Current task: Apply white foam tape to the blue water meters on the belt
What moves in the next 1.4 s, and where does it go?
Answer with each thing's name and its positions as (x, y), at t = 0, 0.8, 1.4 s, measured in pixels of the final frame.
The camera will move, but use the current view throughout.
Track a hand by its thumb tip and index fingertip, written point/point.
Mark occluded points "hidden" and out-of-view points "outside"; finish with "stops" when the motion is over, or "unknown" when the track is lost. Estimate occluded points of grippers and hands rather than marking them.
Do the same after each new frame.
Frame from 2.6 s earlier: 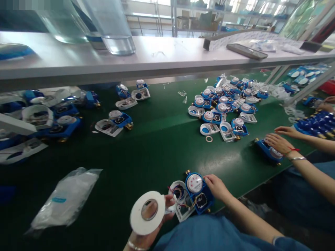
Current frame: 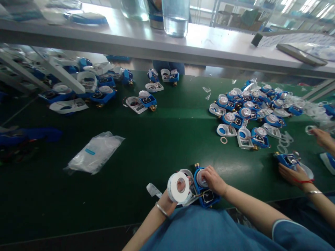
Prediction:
blue water meter with open white cover: (205, 188) (205, 180) (206, 179)
roll of white foam tape: (178, 187) (190, 165) (196, 153)
right hand: (204, 177)/(201, 178) (204, 167)/(203, 168) (204, 166)/(203, 168)

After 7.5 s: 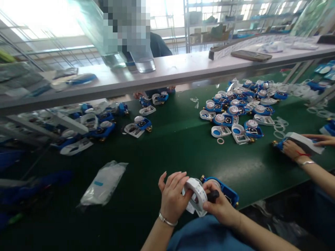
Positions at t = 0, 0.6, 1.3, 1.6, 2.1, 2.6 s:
roll of white foam tape: (195, 195) (192, 193) (191, 198) (192, 200) (206, 208) (203, 203)
small black meter component: (213, 196) (210, 188) (201, 207) (201, 202) (201, 183) (230, 176)
left hand: (191, 186)/(190, 180) (185, 188)/(189, 177) (188, 190)/(194, 183) (190, 193)/(196, 187) (199, 200)/(202, 192) (204, 198)/(209, 192)
right hand: (206, 207)/(204, 193) (206, 195)/(204, 188) (209, 209)/(206, 207) (208, 203)/(208, 204) (208, 187)/(206, 188) (231, 181)/(231, 183)

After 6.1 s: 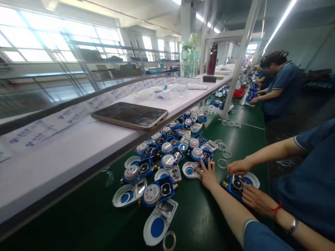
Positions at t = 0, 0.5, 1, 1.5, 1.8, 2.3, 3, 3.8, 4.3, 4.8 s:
blue water meter with open white cover: (202, 155) (174, 201) stops
right hand: (200, 178)/(198, 168) (181, 240)/(180, 226) outside unknown

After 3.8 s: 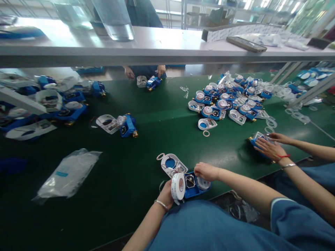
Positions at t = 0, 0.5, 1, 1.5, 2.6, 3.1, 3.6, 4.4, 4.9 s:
blue water meter with open white cover: (196, 184) (189, 184) (168, 196) (168, 196) (168, 196) (168, 196) (168, 196) (169, 187) (173, 178)
roll of white foam tape: (178, 188) (168, 174) (134, 204) (124, 211) (139, 183) (157, 166) (157, 189) (147, 205) (157, 204)
white ring gasket: (160, 156) (160, 156) (160, 156) (160, 152) (187, 182) stops
small black meter component: hidden hidden hidden hidden hidden hidden (178, 166) (189, 179) (177, 166)
left hand: (184, 180)/(185, 178) (172, 171)/(172, 164) (139, 195)/(141, 186) (132, 199)/(137, 192) (146, 176)/(148, 171) (163, 164)/(168, 162) (163, 185)/(165, 172) (154, 198)/(156, 195) (154, 197)/(158, 188)
right hand: (197, 176)/(196, 178) (199, 180)/(199, 178) (173, 158)/(173, 157) (165, 165)/(165, 162) (167, 161)/(165, 162) (169, 192)/(163, 193) (171, 167)/(168, 174) (185, 177)/(183, 179) (173, 173)/(173, 169)

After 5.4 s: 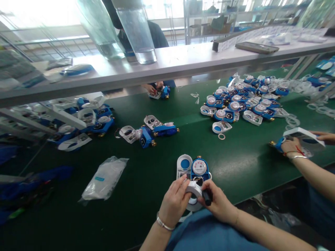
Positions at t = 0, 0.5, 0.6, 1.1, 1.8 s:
roll of white foam tape: (194, 195) (193, 201) (191, 201) (185, 197) (195, 202)
small black meter component: (207, 197) (210, 194) (211, 189) (205, 186) (196, 184)
right hand: (200, 201)/(203, 193) (203, 200)/(205, 192) (204, 194)/(206, 190) (205, 200)/(198, 190) (204, 187)/(201, 189)

